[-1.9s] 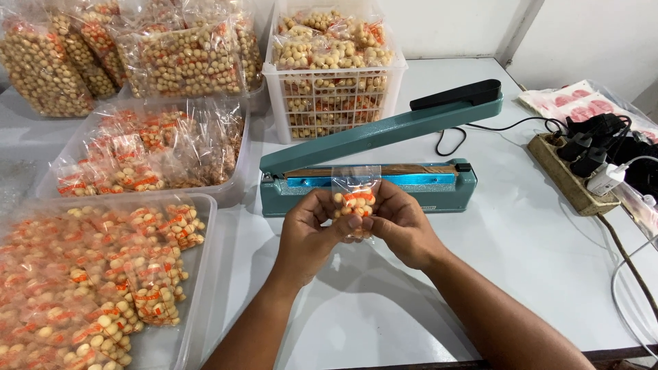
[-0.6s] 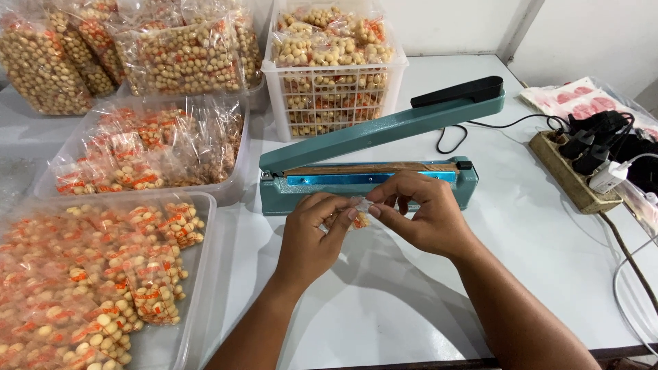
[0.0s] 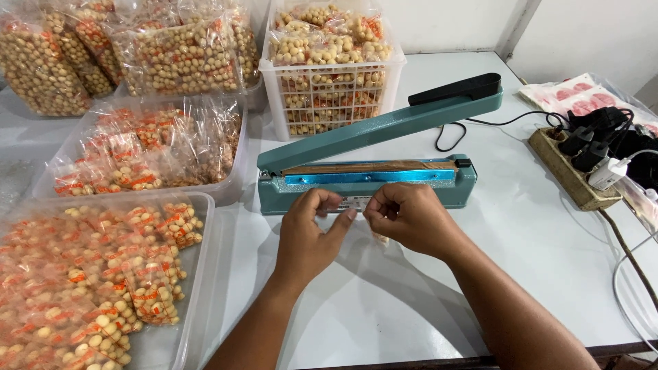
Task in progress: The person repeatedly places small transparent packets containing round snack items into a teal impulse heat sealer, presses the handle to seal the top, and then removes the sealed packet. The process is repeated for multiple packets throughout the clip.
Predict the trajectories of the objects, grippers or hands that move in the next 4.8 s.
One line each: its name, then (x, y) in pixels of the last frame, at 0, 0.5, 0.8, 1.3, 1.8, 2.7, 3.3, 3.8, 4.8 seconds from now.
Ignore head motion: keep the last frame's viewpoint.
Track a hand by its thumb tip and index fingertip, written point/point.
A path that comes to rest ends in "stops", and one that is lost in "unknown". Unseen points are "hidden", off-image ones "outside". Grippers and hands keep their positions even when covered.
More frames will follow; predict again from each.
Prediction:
small clear packet of round snacks: (376, 224) (358, 222) (361, 228) (357, 228) (353, 233) (354, 230) (353, 230) (351, 231) (352, 224)
left hand: (354, 210)/(340, 203) (350, 213)/(345, 220) (347, 221)/(345, 223) (352, 225)/(348, 225) (350, 214)/(348, 224) (348, 218)/(342, 223) (342, 218)/(341, 221) (340, 212)/(339, 217) (346, 220)/(342, 221)

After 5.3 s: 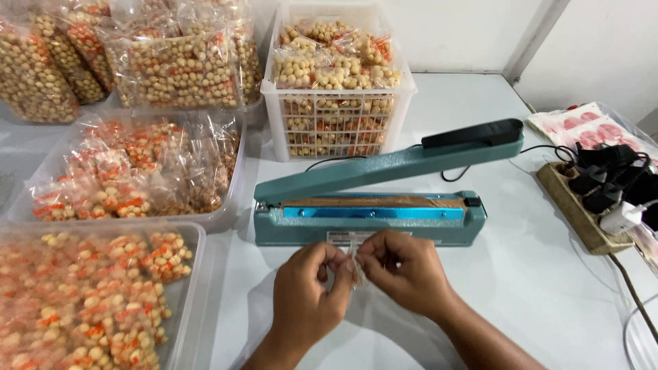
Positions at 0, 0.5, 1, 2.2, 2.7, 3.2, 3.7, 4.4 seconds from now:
small clear packet of round snacks: (355, 267) (351, 271) (349, 262) (355, 255) (349, 259) (358, 246) (358, 223) (355, 234)
left hand: (347, 264)/(342, 270) (343, 257)/(335, 266) (350, 258)/(340, 272) (349, 256)/(345, 264) (347, 251)/(345, 254) (331, 252)/(316, 246) (346, 250)/(345, 245) (349, 255)/(347, 248)
right hand: (365, 257)/(364, 261) (359, 257)/(362, 259) (363, 255)/(360, 255) (367, 252)/(370, 250) (384, 252)/(374, 237) (357, 262)/(359, 251) (362, 255)/(357, 237) (361, 252)/(361, 249)

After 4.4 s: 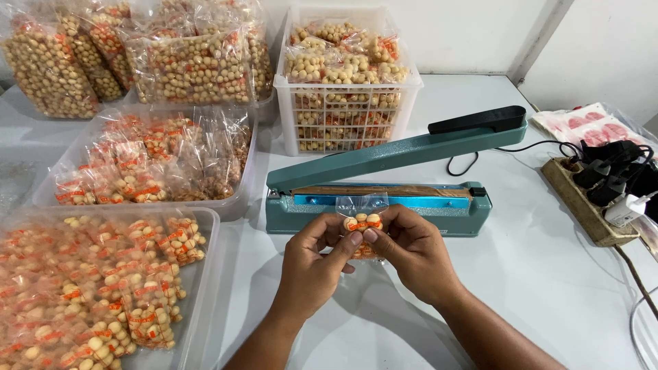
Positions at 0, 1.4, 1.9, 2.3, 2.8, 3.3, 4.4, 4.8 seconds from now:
small clear packet of round snacks: (362, 226) (306, 64) stops
small clear packet of round snacks: (151, 322) (151, 322) (151, 322) (151, 322) (256, 264) (347, 213) (361, 231) (361, 231)
left hand: (357, 235)/(355, 229) (351, 237)/(348, 227) (367, 346)/(345, 323) (356, 314)/(361, 314) (203, 262)/(181, 242) (363, 234)/(354, 202) (353, 223)/(363, 217) (355, 219)/(361, 216)
right hand: (369, 232)/(369, 230) (331, 92)/(328, 72) (249, 232)/(245, 223) (133, 342)/(120, 315) (156, 291)/(149, 281) (364, 203)/(368, 194) (382, 227)/(387, 225) (386, 219)/(384, 219)

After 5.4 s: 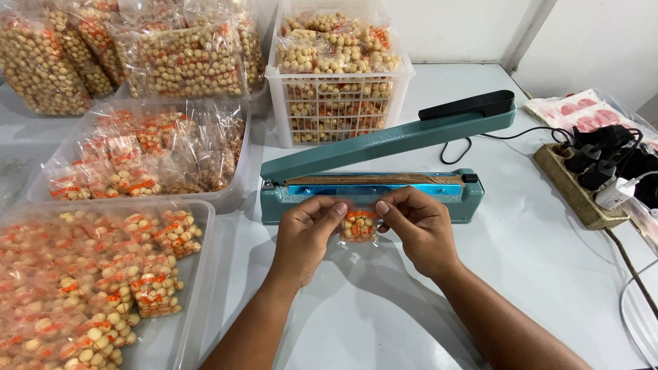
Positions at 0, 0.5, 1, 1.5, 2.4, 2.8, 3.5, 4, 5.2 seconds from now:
small clear packet of round snacks: (359, 220) (359, 226) (361, 224) (360, 222) (360, 221) (363, 215) (358, 205) (353, 203) (356, 213)
left hand: (343, 206)/(349, 203) (341, 201)/(347, 202) (343, 204)/(347, 204) (341, 202)/(345, 202) (341, 201)/(344, 199) (374, 230)/(361, 221) (366, 219)/(351, 212) (358, 210)/(341, 206) (342, 199)/(347, 202)
right hand: (380, 205)/(378, 208) (382, 203)/(379, 205) (384, 204)/(382, 200) (387, 201)/(384, 202) (382, 203)/(380, 208) (385, 197)/(382, 204) (379, 198)/(379, 195) (366, 217)/(372, 203) (375, 204)/(375, 204)

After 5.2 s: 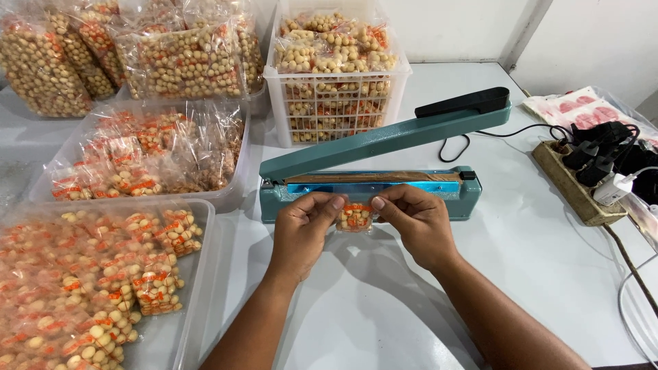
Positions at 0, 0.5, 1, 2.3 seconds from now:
left hand: (340, 197)/(345, 199) (335, 199)/(330, 194) (353, 223)/(353, 204) (348, 204)/(343, 197)
right hand: (372, 202)/(372, 202) (374, 191)/(371, 197) (377, 187)/(373, 193) (369, 199)/(366, 200)

